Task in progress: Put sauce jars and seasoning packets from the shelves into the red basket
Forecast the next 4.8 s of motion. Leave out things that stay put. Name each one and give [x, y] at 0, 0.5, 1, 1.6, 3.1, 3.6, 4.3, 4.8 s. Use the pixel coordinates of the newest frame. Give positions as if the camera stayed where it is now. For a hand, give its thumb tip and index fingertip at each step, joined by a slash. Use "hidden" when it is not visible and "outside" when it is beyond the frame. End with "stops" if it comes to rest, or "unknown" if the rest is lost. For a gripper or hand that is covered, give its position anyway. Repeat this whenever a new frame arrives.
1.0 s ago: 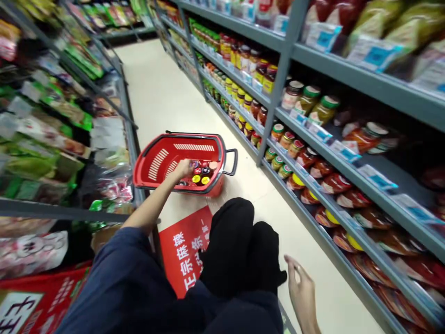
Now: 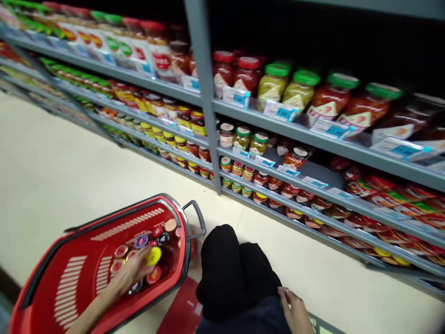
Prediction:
dark sauce jar with yellow lid and yellow label: [186, 242] [235, 204] [257, 234] [290, 292] outside outside hidden outside
right hand: [280, 292]/[277, 290] [264, 216]/[249, 204] [258, 262]/[262, 258] [338, 322]/[327, 293] outside outside unknown

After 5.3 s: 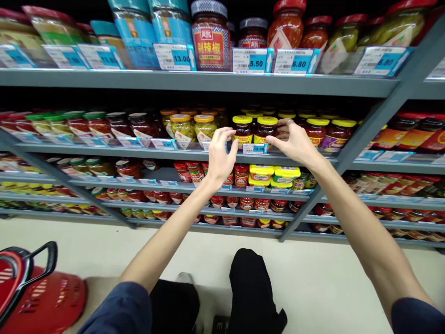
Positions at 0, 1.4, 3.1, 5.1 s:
right hand: [266, 139]/[273, 124] [267, 139]/[268, 128] [275, 176]/[301, 156] [78, 280]/[83, 283]

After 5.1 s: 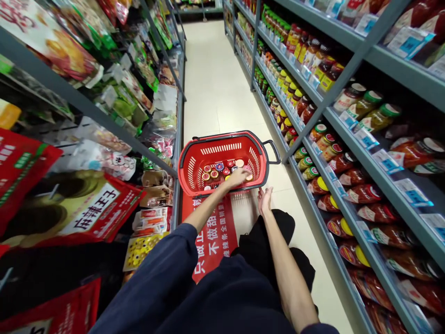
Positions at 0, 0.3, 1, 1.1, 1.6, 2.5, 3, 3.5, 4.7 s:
red chili sauce jar with yellow lid: hidden [225, 186] [221, 181] [219, 174] [400, 290] hidden hidden hidden hidden
right hand: [273, 189]/[266, 187] [265, 188]/[252, 186] [316, 307]/[318, 301] [307, 288]/[308, 279] [386, 324]/[394, 277] unknown

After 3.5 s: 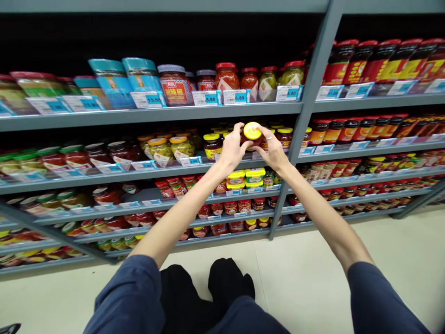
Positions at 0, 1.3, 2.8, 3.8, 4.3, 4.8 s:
red chili sauce jar with yellow lid: [252, 136] [250, 141] [252, 144] hidden hidden [238, 144]
right hand: [253, 148]/[256, 126] [271, 151]/[270, 151] [268, 133]/[266, 126] [208, 300]/[214, 293] unknown

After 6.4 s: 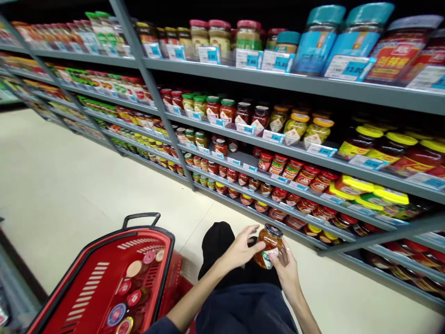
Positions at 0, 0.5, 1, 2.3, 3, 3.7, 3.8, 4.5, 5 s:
amber chili jar with black lid and white-green label: [268, 247] [234, 230] [223, 210] [231, 151] [230, 150] [230, 149] [229, 149] [224, 147] [224, 147]
left hand: [266, 244]/[263, 227] [235, 241]/[236, 218] [224, 218]/[225, 203] [206, 226]/[209, 224] [208, 207]/[212, 205] [229, 148]/[230, 141] [228, 147]/[229, 141] [209, 148]/[211, 145] [210, 154]/[214, 151]
right hand: [271, 253]/[278, 235] [241, 235]/[249, 214] [228, 217]/[240, 197] [228, 155]/[239, 139] [229, 156]/[239, 139] [230, 154]/[236, 146] [229, 154]/[235, 145] [225, 153]/[231, 145] [224, 157]/[224, 157]

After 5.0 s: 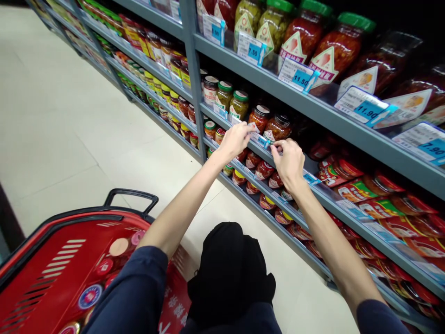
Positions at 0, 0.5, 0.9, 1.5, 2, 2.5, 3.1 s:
amber chili jar with black lid and white-green label: [277, 130] [277, 130] [277, 130] [277, 130] [282, 133] [298, 144] [298, 144]
left hand: [250, 134]/[257, 131] [262, 141]/[265, 139] [278, 149]/[279, 151] [270, 129]/[270, 125] [273, 134]/[276, 128] [277, 144]/[283, 138] [276, 148]/[277, 150]
right hand: [273, 146]/[271, 147] [293, 159]/[290, 156] [294, 160]/[291, 161] [303, 130]/[302, 128] [282, 137]/[297, 121] [296, 149]/[315, 132] [296, 162]/[294, 163]

